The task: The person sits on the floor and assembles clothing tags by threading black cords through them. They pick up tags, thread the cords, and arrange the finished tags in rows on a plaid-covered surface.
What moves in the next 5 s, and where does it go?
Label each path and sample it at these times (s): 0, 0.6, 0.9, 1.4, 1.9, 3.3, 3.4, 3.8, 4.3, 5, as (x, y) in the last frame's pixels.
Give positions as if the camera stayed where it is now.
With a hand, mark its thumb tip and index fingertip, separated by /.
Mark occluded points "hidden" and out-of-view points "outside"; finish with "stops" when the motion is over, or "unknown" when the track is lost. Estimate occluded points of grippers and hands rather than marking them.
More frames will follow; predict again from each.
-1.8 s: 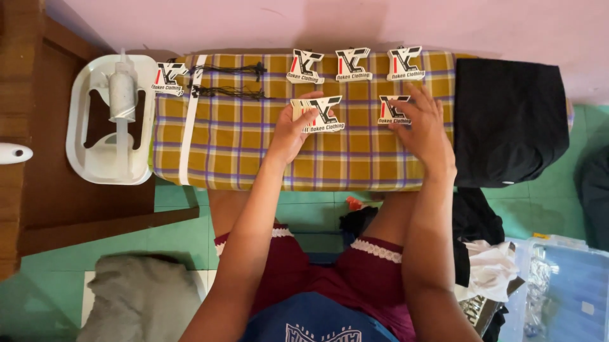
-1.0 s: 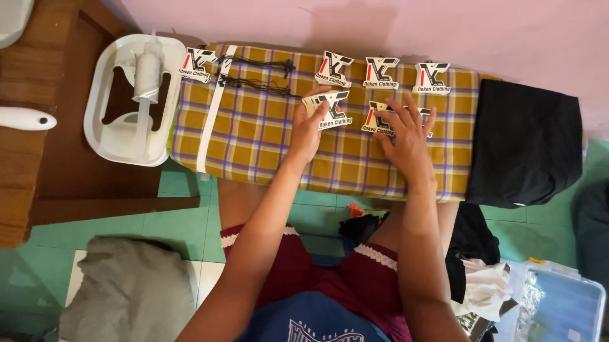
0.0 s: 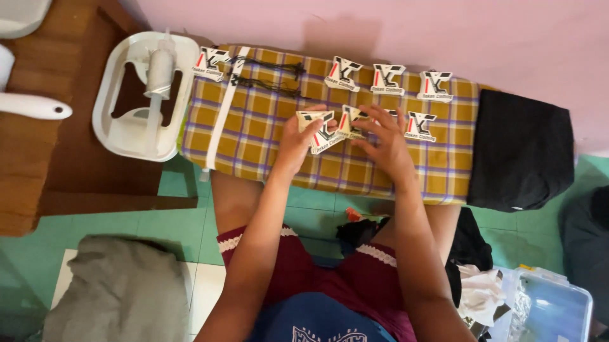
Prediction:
stack of logo tags: (319, 131) (290, 129) (297, 134) (297, 131) (300, 131) (335, 144) (335, 145) (331, 151) (316, 138) (296, 136)
white logo tag: hidden hidden (312, 136) (434, 126) (418, 158) stops
left hand: (327, 124)/(325, 107) (287, 124)/(299, 103) (303, 130)/(304, 113) (302, 125)/(304, 109) (304, 125)/(305, 109) (345, 137)/(345, 127) (347, 131)/(350, 127) (332, 142)/(333, 140) (326, 127)/(320, 133) (306, 130)/(302, 125)
right hand: (350, 143)/(352, 125) (318, 145)/(322, 118) (304, 156)/(304, 131) (419, 147)/(432, 127) (415, 170)/(418, 159) (378, 170)/(378, 157) (382, 170)/(381, 159) (341, 178)/(345, 153) (341, 169)/(344, 148) (318, 155)/(319, 138)

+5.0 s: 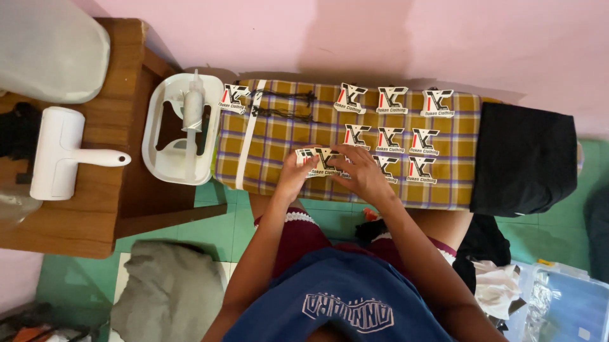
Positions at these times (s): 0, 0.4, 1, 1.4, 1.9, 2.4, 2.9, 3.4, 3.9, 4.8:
stack of logo tags: (309, 161) (291, 160) (287, 155) (280, 153) (292, 172) (304, 159) (339, 163) (365, 169) (349, 169) (365, 186)
white logo tag: hidden hidden (320, 148) (316, 143) (316, 142) (321, 134) stops
white logo tag: hidden hidden hidden hidden hidden hidden (351, 162) (404, 167) (462, 146) (465, 144)
left hand: (318, 157)/(314, 151) (286, 148)/(290, 147) (286, 146)/(285, 147) (277, 145)/(278, 145) (291, 158)/(301, 149) (307, 152)/(306, 148) (345, 154)/(347, 152) (358, 164)/(353, 170) (344, 163)/(342, 162) (362, 185)/(359, 182)
right hand: (329, 178)/(329, 164) (320, 180)/(323, 165) (320, 166)/(319, 148) (317, 154)/(316, 145) (314, 153)/(315, 144) (332, 143)/(320, 136) (353, 174)/(352, 158) (400, 180)/(401, 163) (457, 159)/(452, 144) (390, 199)/(389, 175)

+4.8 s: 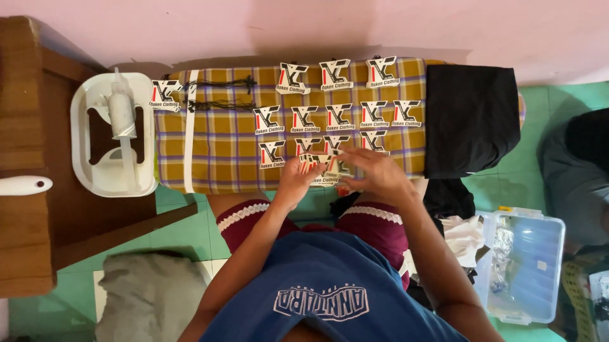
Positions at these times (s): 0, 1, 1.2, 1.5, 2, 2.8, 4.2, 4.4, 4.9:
stack of logo tags: (317, 169) (299, 162) (297, 162) (300, 160) (284, 168) (162, 159) (166, 162) stops
white logo tag: (406, 113) (406, 100) (404, 108) stops
white logo tag: (328, 170) (402, 143) stops
bundle of black cords: (222, 106) (222, 106) (222, 106) (222, 106) (222, 106) (222, 106) (222, 148) (252, 175) (286, 193)
left hand: (314, 170)/(311, 167) (304, 165)/(305, 139) (296, 160)/(297, 141) (307, 164)/(295, 136) (286, 160)/(277, 136) (147, 193)/(148, 190) (242, 192)/(245, 195) (256, 201)/(268, 212) (290, 192)/(306, 191)
right hand: (342, 180)/(337, 156) (391, 122)/(390, 107) (398, 128)/(395, 112) (338, 169)/(331, 134) (277, 194)/(288, 164) (163, 181)/(153, 158) (222, 147)/(222, 143) (255, 177)/(255, 171) (294, 203)/(295, 202)

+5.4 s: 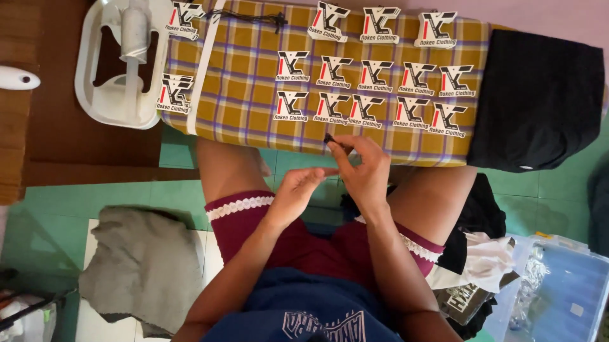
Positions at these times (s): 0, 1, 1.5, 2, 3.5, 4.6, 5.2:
bundle of black cords: (330, 141) (325, 110) (333, 104) (351, 110) (324, 110) (315, 103) (324, 110)
thin black cord: hidden hidden hidden hidden (463, 113) (434, 105) hidden
left hand: (324, 165)/(338, 167) (339, 114)/(342, 118) (346, 109)/(349, 120) (360, 120)/(352, 123) (327, 117)/(329, 135) (323, 111)/(323, 130) (328, 114)/(329, 129)
right hand: (331, 142)/(334, 140) (321, 136)/(325, 135) (339, 137)/(346, 123) (356, 116)/(362, 112) (471, 114)/(470, 110) (415, 115)/(420, 106) (337, 117)/(331, 110)

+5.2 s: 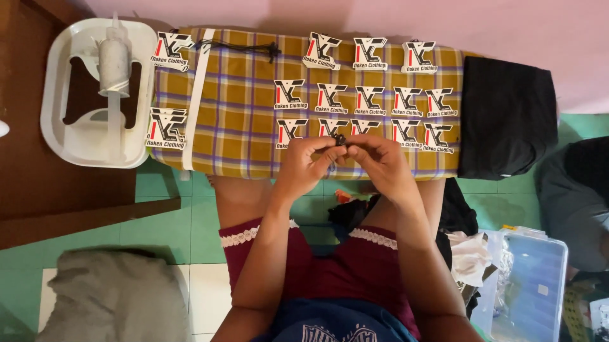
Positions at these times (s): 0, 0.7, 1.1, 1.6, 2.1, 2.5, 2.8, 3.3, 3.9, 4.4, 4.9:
bundle of black cords: (339, 142) (293, 147) (234, 136) (226, 133) (255, 134) (250, 136) (246, 139) (248, 152) (244, 134) (272, 131) (283, 135)
thin black cord: hidden (416, 118) (336, 114) (277, 123) (279, 121) stops
thin black cord: hidden hidden hidden hidden hidden (269, 122) (285, 85) (287, 60) (275, 80) stops
left hand: (348, 147)/(348, 161) (299, 156)/(302, 167) (242, 142)/(252, 149) (236, 140)/(244, 148) (262, 138)/(264, 154) (260, 137)/(263, 154) (253, 146)/(259, 160) (252, 162)/(259, 170) (255, 143)/(259, 160) (279, 136)/(282, 152) (294, 141)/(292, 160)
right hand: (350, 147)/(343, 140) (421, 102)/(438, 113) (333, 118)/(336, 113) (278, 128)/(268, 119) (264, 134)/(264, 130) (281, 111)/(291, 106) (301, 55)/(308, 55) (290, 44)/(292, 37) (282, 86)/(278, 72) (276, 133)/(277, 128) (330, 85)/(331, 87)

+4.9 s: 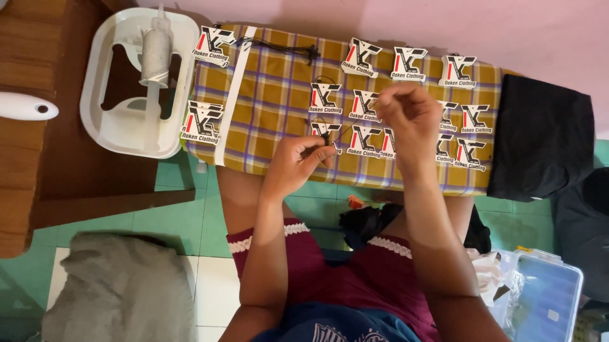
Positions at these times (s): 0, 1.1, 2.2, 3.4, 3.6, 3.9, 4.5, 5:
bundle of black cords: (326, 141) (308, 140) (319, 140) (319, 146) (311, 145) (312, 146) (315, 145) (319, 147)
thin black cord: (360, 116) (378, 87) (363, 103) stops
thin black cord: hidden hidden hidden (411, 96) (401, 111) (383, 124) (360, 131) (363, 136)
left hand: (337, 147)/(332, 166) (318, 147)/(320, 162) (330, 150)/(328, 164) (326, 156)/(327, 168) (322, 155)/(325, 164) (323, 154)/(325, 160) (325, 155)/(328, 161) (330, 157)/(332, 161)
right hand: (379, 95)/(379, 97) (386, 79)/(385, 76) (322, 142)/(320, 139) (430, 73)/(432, 73) (409, 99)/(413, 91) (388, 122)/(391, 115) (365, 135)/(361, 126) (402, 159)/(399, 144)

